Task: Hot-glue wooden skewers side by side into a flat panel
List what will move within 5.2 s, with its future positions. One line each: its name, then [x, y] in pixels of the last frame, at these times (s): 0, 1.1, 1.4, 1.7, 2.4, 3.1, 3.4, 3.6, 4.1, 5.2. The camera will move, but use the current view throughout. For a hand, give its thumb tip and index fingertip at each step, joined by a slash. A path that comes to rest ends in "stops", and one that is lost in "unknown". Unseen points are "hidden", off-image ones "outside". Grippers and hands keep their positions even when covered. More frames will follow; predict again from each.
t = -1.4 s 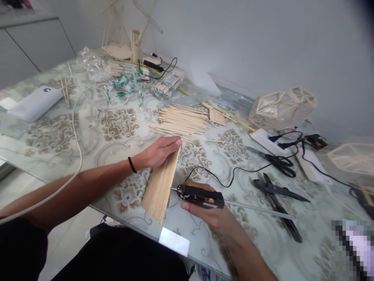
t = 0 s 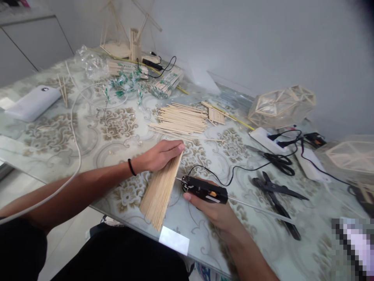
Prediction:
flat panel of glued wooden skewers: [160, 189] [159, 193] [159, 194] [159, 195] [159, 196] [159, 198] [158, 199] [158, 199] [158, 200] [150, 173]
black hot glue gun: [204, 190] [205, 189] [206, 188] [207, 186] [208, 187] [211, 184] [213, 183] [214, 182] [216, 180] [219, 170]
left hand: [187, 146]/[172, 155] [190, 149]/[175, 159] [189, 151]/[175, 160] [189, 152]/[176, 161] [189, 152]/[177, 162] [189, 154]/[183, 164] [190, 155]/[183, 163] [190, 156]/[183, 163] [191, 157]/[183, 164] [167, 142]/[165, 145]
right hand: [184, 193]/[183, 185] [185, 194]/[185, 185] [185, 193]/[185, 185] [187, 191]/[188, 188] [188, 190]/[186, 179] [189, 186]/[190, 178] [190, 184]/[188, 177] [191, 182]/[189, 177] [193, 180]/[191, 181] [216, 177]/[217, 165]

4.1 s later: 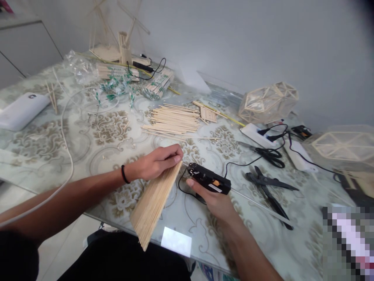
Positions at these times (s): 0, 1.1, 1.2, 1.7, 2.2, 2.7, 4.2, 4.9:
flat panel of glued wooden skewers: [153, 202] [145, 176] [145, 176] [149, 178] stops
black hot glue gun: [209, 179] [212, 168] [215, 170] stops
left hand: [183, 158]/[176, 165] [160, 144]/[159, 147] [159, 146]/[160, 148] [158, 169]/[165, 149] [157, 168]/[162, 149] [158, 169]/[165, 150] stops
right hand: [187, 180]/[185, 180] [210, 176]/[210, 164] [188, 185]/[186, 168] [167, 196]/[166, 165] [166, 197]/[165, 164] [164, 197]/[165, 163] [163, 206]/[164, 164] [160, 204]/[162, 161]

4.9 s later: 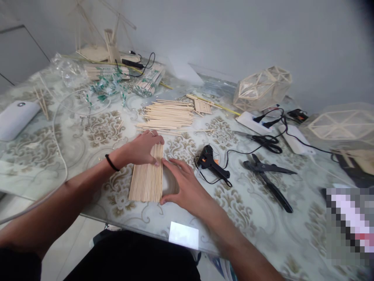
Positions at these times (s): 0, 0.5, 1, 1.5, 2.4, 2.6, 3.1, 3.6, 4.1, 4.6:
left hand: [156, 164]/[162, 146] [157, 165]/[162, 146] [158, 164]/[162, 146] [157, 164]/[162, 147] [156, 166]/[162, 145] [156, 166]/[164, 140] [157, 140]/[153, 139] [149, 122]/[142, 130] [155, 139]/[152, 140] [153, 166]/[154, 146]
right hand: [159, 200]/[158, 159] [163, 199]/[161, 160] [163, 196]/[158, 161] [163, 197]/[161, 158] [164, 196]/[161, 158] [164, 197]/[161, 158] [165, 194]/[161, 159] [165, 184]/[162, 160] [170, 176]/[165, 168] [168, 173]/[162, 169]

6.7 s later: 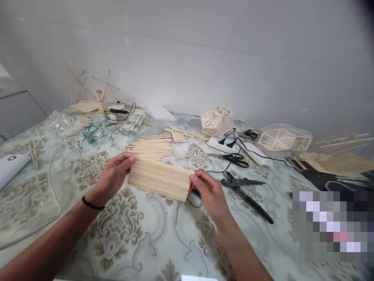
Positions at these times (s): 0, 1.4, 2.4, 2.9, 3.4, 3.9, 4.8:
flat panel of glued wooden skewers: [160, 179] [155, 180] [153, 183] [152, 183] [151, 183] [151, 183] [154, 183]
right hand: [192, 175]/[190, 182] [184, 178]/[187, 189] [186, 178]/[190, 187] [187, 175]/[186, 189] [182, 180]/[183, 192] stops

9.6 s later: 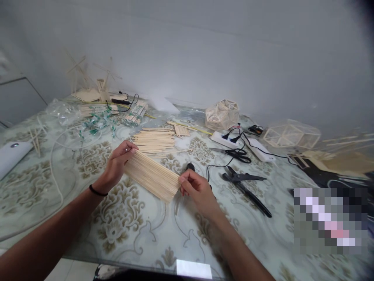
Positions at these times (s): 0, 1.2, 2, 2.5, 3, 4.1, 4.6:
flat panel of glued wooden skewers: [153, 176] [155, 176] [155, 177] [154, 182] [156, 182] stops
left hand: [135, 150]/[136, 152] [140, 150]/[138, 152] [140, 151]/[137, 159] [143, 153]/[139, 161] [142, 153]/[143, 161] [147, 158]/[142, 163] [149, 159]/[144, 163]

